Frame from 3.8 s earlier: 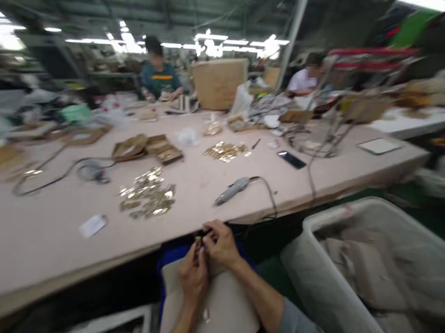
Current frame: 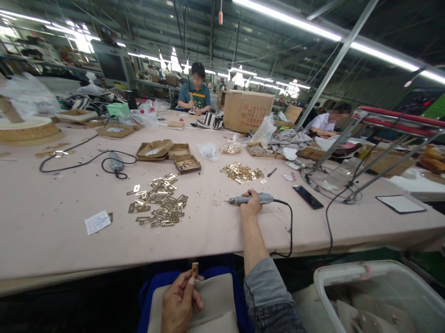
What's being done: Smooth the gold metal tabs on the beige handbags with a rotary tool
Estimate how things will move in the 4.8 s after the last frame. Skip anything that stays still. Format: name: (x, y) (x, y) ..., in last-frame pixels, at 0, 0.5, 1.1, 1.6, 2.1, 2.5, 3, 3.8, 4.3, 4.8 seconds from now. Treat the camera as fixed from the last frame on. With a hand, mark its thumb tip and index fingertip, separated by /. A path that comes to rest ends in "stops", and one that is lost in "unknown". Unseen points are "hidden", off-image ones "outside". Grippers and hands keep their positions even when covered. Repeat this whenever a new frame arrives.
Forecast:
gray corded rotary tool: (250, 199) (252, 200) (253, 200) (254, 200) (251, 253) (228, 283) (216, 292) (199, 299) (196, 307) (254, 258)
beige handbag with gold tab: (198, 306) (199, 309) (198, 311) (199, 311) outside outside outside outside outside outside
left hand: (197, 275)/(200, 274) (196, 276)/(200, 276) (196, 278)/(198, 275) (196, 277)/(199, 274) (195, 276)/(202, 277) (196, 279)/(203, 281) (196, 281)/(201, 283) (192, 284)/(200, 286) (197, 292)/(201, 297) (198, 287)/(201, 291)
right hand: (252, 189)/(254, 193) (254, 190)/(255, 194) (254, 191)/(256, 195) (256, 189)/(258, 195) (250, 233)/(255, 234) (221, 259)/(224, 261) (210, 265)/(212, 270) (181, 289)/(186, 292) (176, 306)/(184, 305) (255, 235)/(258, 237)

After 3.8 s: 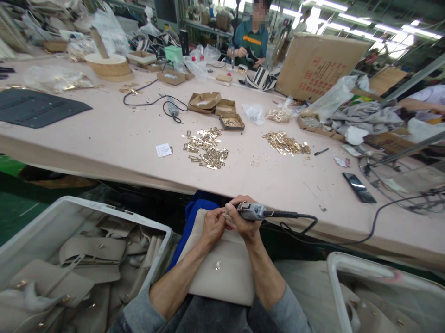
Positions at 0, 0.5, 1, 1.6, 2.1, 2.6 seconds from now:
gray corded rotary tool: (249, 211) (249, 210) (296, 203) (301, 190) (297, 188) (298, 188)
right hand: (229, 205)/(231, 209) (228, 211)/(232, 215) (300, 191)/(300, 195) (299, 180)/(306, 185) (298, 184)/(308, 190) (304, 191)/(311, 192)

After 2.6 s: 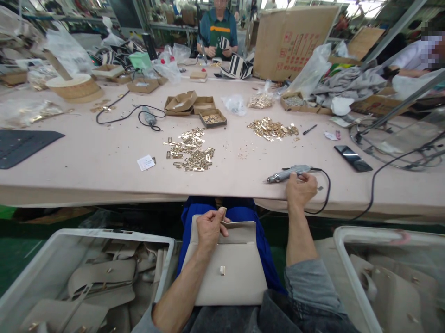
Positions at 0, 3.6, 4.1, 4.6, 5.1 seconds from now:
beige handbag with wrapped handle: hidden outside outside (40, 296) (237, 268)

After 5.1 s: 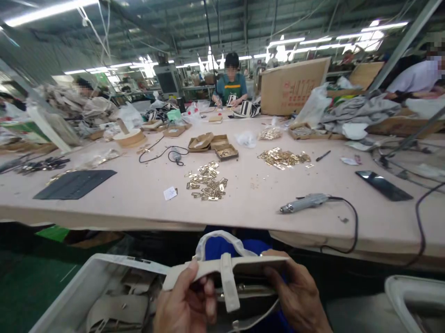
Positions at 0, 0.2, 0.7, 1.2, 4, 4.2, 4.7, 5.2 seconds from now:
beige handbag with wrapped handle: (229, 285) (250, 271) (265, 269) (255, 272) hidden hidden hidden hidden
gold metal clasp plate: hidden hidden hidden hidden (250, 202) (250, 203) (243, 210) (231, 231)
left hand: (199, 258)/(202, 279) (235, 245)/(234, 254) (255, 244)/(243, 231) (213, 232)/(207, 229) unknown
right hand: (267, 267)/(265, 252) (274, 259)/(272, 254) (276, 256)/(275, 260) (275, 254)/(275, 256) (255, 205)/(252, 203) (255, 205)/(252, 203) (247, 209)/(240, 206) (234, 219)/(233, 217)

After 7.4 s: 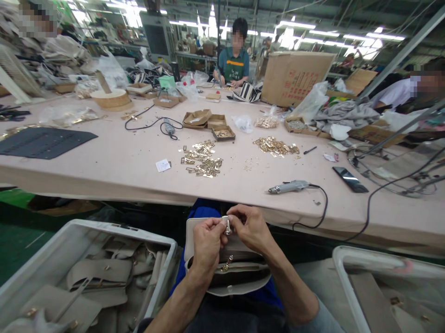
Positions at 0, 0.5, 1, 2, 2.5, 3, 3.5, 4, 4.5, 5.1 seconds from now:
beige handbag with wrapped handle: (228, 259) (220, 232) (223, 243) (231, 270) (232, 270) (233, 269) (230, 259) (226, 251) (220, 256) (226, 258)
gold metal clasp plate: (228, 227) hidden hidden (230, 217) (231, 217) (231, 219) (229, 215) (223, 213) (219, 210) hidden
gold slotted backing plate: hidden hidden hidden hidden hidden hidden hidden (215, 169) (224, 180) (224, 211)
right hand: (231, 218)/(227, 219) (230, 231)/(225, 229) (239, 217)/(236, 220) (231, 207)/(229, 209) (231, 210)/(231, 208) (230, 209)/(229, 211) (228, 202)/(228, 206) (218, 172)/(216, 169) (223, 181)/(222, 177) (222, 203)/(223, 204)

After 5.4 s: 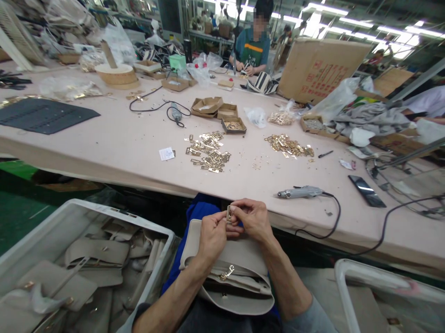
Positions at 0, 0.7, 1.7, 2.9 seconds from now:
beige handbag with wrapped handle: (227, 267) (226, 271) (230, 274) (240, 244)
left hand: (232, 216)/(238, 213) (232, 217)/(237, 214) (236, 218)/(240, 224) (240, 218)/(237, 218)
right hand: (230, 207)/(230, 207) (234, 218)/(227, 207) (240, 216)/(230, 210) (306, 181)/(309, 184)

